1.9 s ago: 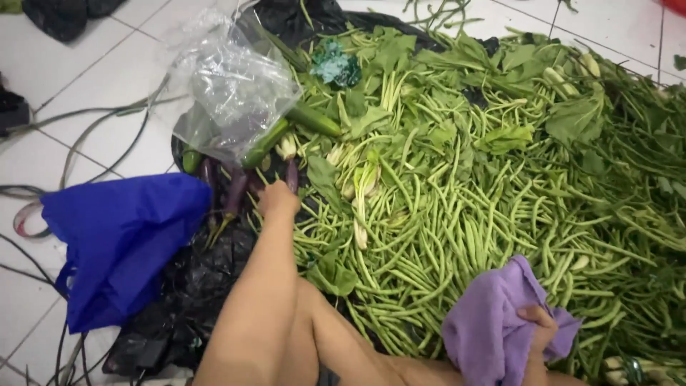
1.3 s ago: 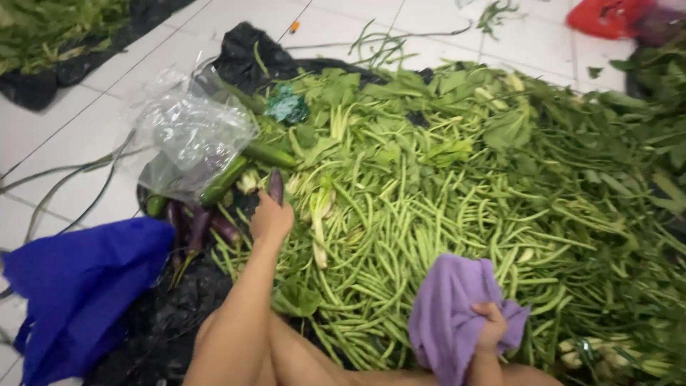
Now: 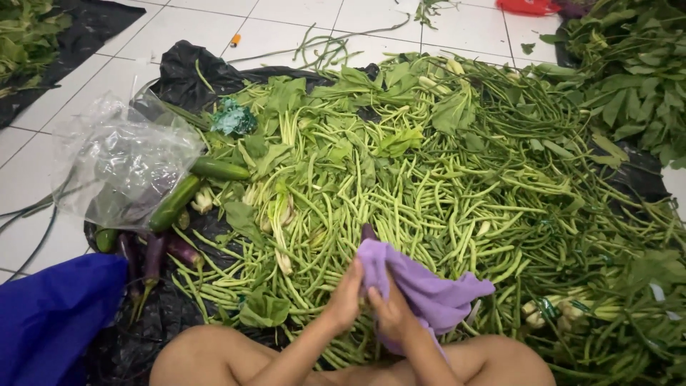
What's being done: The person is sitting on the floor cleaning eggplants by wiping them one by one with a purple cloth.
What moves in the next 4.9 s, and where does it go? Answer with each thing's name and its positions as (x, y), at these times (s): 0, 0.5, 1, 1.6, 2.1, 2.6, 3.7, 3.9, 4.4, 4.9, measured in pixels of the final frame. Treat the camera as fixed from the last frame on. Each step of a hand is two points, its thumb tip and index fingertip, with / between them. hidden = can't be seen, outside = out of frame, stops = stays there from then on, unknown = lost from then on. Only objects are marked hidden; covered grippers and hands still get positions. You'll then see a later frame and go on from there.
slender purple eggplant: (368, 253) (368, 251) (392, 285) (402, 302) (391, 299) (382, 280) (397, 278) (359, 256) (369, 284) (386, 289)
left hand: (354, 257)/(381, 252) (362, 266)/(369, 248) (389, 303)/(390, 273) (394, 317)/(402, 285) (394, 326)/(393, 290) (385, 290)/(377, 275) (381, 281)/(391, 270) (351, 257)/(363, 251) (366, 269)/(374, 261) (386, 302)/(392, 280)
right hand: (371, 292)/(369, 260) (368, 296)/(372, 256) (405, 279)/(407, 248) (435, 261)/(420, 266) (415, 256)/(401, 262) (414, 244)/(404, 242) (438, 254)/(416, 259) (420, 265)/(409, 265) (387, 281)/(379, 253) (413, 256)/(402, 271)

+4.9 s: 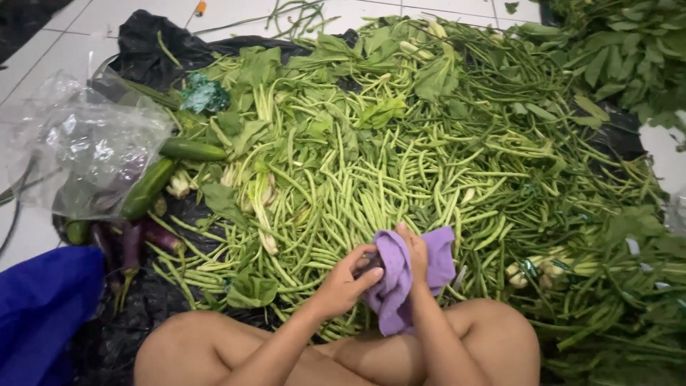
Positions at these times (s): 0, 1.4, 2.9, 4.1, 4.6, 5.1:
slender purple eggplant: (375, 263) (365, 263) (355, 254) (374, 259) stops
purple cloth: (409, 273) (408, 272) (405, 265) (415, 257) (415, 262) (414, 263)
left hand: (376, 275)/(382, 253) (372, 271)/(372, 258) (349, 245)/(350, 247) (377, 270)/(376, 257) (372, 276)/(374, 256) (367, 270)/(378, 249)
right hand: (401, 229)/(391, 244) (401, 231)/(393, 243) (362, 271)/(362, 252) (394, 244)/(387, 234) (395, 235)/(386, 241) (394, 235)/(386, 239)

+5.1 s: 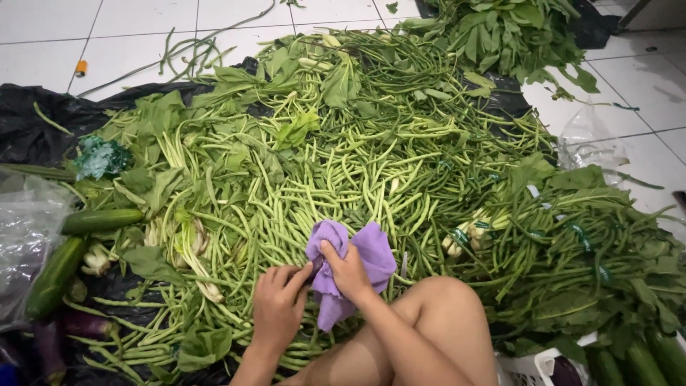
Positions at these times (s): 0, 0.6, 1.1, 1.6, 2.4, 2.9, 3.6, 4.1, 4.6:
slender purple eggplant: (311, 272) (308, 275) (312, 284) (306, 277) (312, 286) (308, 271) (314, 285) (320, 292) (319, 291)
left hand: (305, 289)/(310, 265) (313, 292)/(309, 268) (303, 277)/(317, 292) (313, 293)/(308, 277) (304, 277)/(315, 279) (310, 285)/(308, 272) (304, 277)/(316, 294) (310, 281)/(323, 302) (309, 279)/(322, 302)
right hand: (324, 246)/(318, 252) (326, 244)/(322, 251) (326, 247)/(322, 256) (320, 248)/(316, 260) (320, 248)/(317, 259) (320, 246)/(315, 256) (330, 241)/(330, 262) (337, 232)/(332, 247) (337, 233)/(334, 247)

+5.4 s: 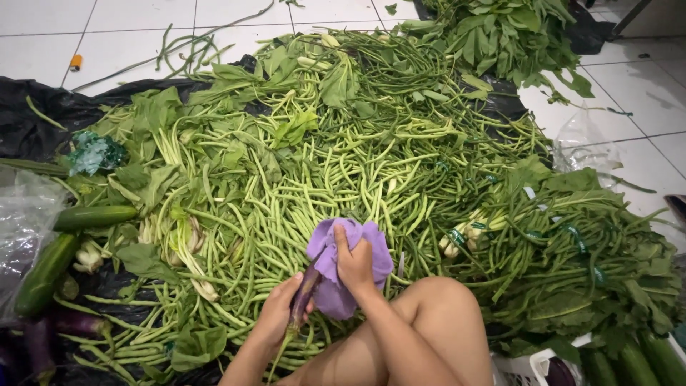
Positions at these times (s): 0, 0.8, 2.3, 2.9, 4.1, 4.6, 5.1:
slender purple eggplant: (308, 285) (292, 285) (286, 279) (297, 284) (320, 290) (304, 280) (289, 298)
purple cloth: (346, 263) (332, 259) (334, 268) (333, 267) (342, 281) (340, 284) (327, 269)
left hand: (296, 276)/(312, 292) (276, 273)/(300, 261) (272, 266)/(291, 256) (293, 289)/(297, 271) (303, 293)/(317, 275) (286, 283)/(305, 293) (276, 278)/(283, 262)
right hand: (337, 230)/(333, 249) (297, 275)/(290, 248) (300, 286)/(293, 287) (300, 278)/(293, 263) (335, 239)/(334, 254) (333, 238)/(322, 256) (287, 297)/(283, 271)

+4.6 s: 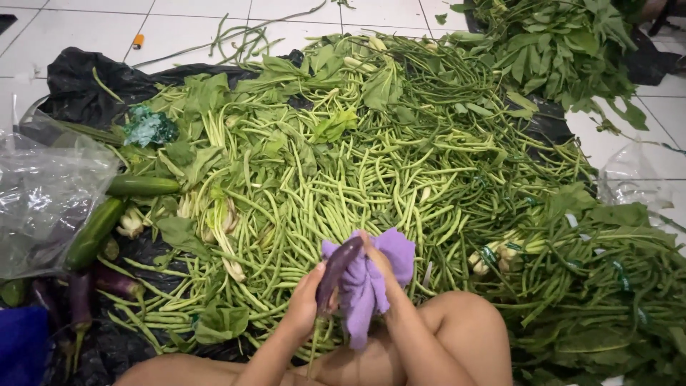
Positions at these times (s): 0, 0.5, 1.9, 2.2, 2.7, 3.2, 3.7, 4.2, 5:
slender purple eggplant: (336, 268) (321, 282) (346, 281) (324, 264) (328, 279) (335, 280) (315, 267) (330, 286) (345, 276)
purple cloth: (369, 278) (362, 259) (369, 285) (361, 279) (360, 260) (361, 275) (341, 270) (361, 263) (359, 273)
left hand: (319, 267)/(336, 280) (311, 261)/(317, 248) (332, 279)/(350, 266) (311, 263)/(327, 252) (324, 265)/(328, 246) (326, 275)/(344, 262) (299, 262)/(310, 252) (325, 275)/(328, 252) (339, 289)/(344, 262)
right hand: (367, 232)/(353, 248) (322, 280)/(319, 255) (363, 236)/(354, 252) (372, 234)/(358, 239) (331, 269)/(327, 258) (393, 234)/(379, 236) (307, 306)/(306, 267) (336, 278)/(331, 262) (374, 236)/(356, 239)

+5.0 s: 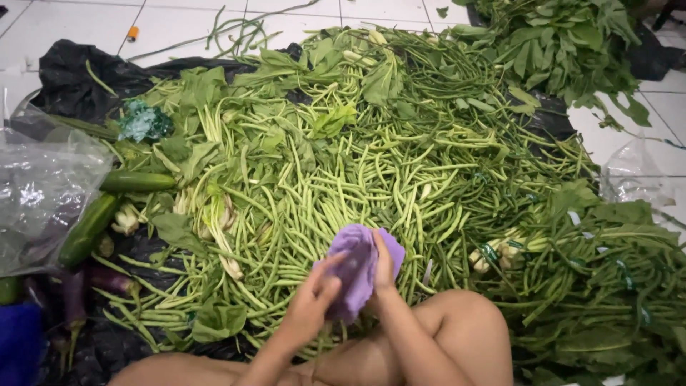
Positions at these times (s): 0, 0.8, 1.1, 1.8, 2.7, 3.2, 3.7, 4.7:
slender purple eggplant: (345, 272) (336, 259) (337, 256) (327, 259) (338, 266) (297, 238) (329, 268) (355, 279)
purple cloth: (359, 269) (355, 272) (358, 271) (353, 264) (354, 255) (348, 254) (340, 257) (343, 263)
left hand: (339, 286)/(344, 258) (334, 273)/(334, 247) (335, 274)/(333, 246) (324, 276)/(323, 252) (338, 282)/(328, 264) (290, 234)/(293, 228) (327, 271)/(323, 257) (346, 282)/(359, 301)
right hand: (375, 232)/(357, 235) (353, 241)/(334, 247) (344, 244)/(336, 246) (331, 248)/(334, 239) (348, 244)/(334, 248) (325, 271)/(311, 263) (338, 255)/(330, 258) (387, 223)/(369, 229)

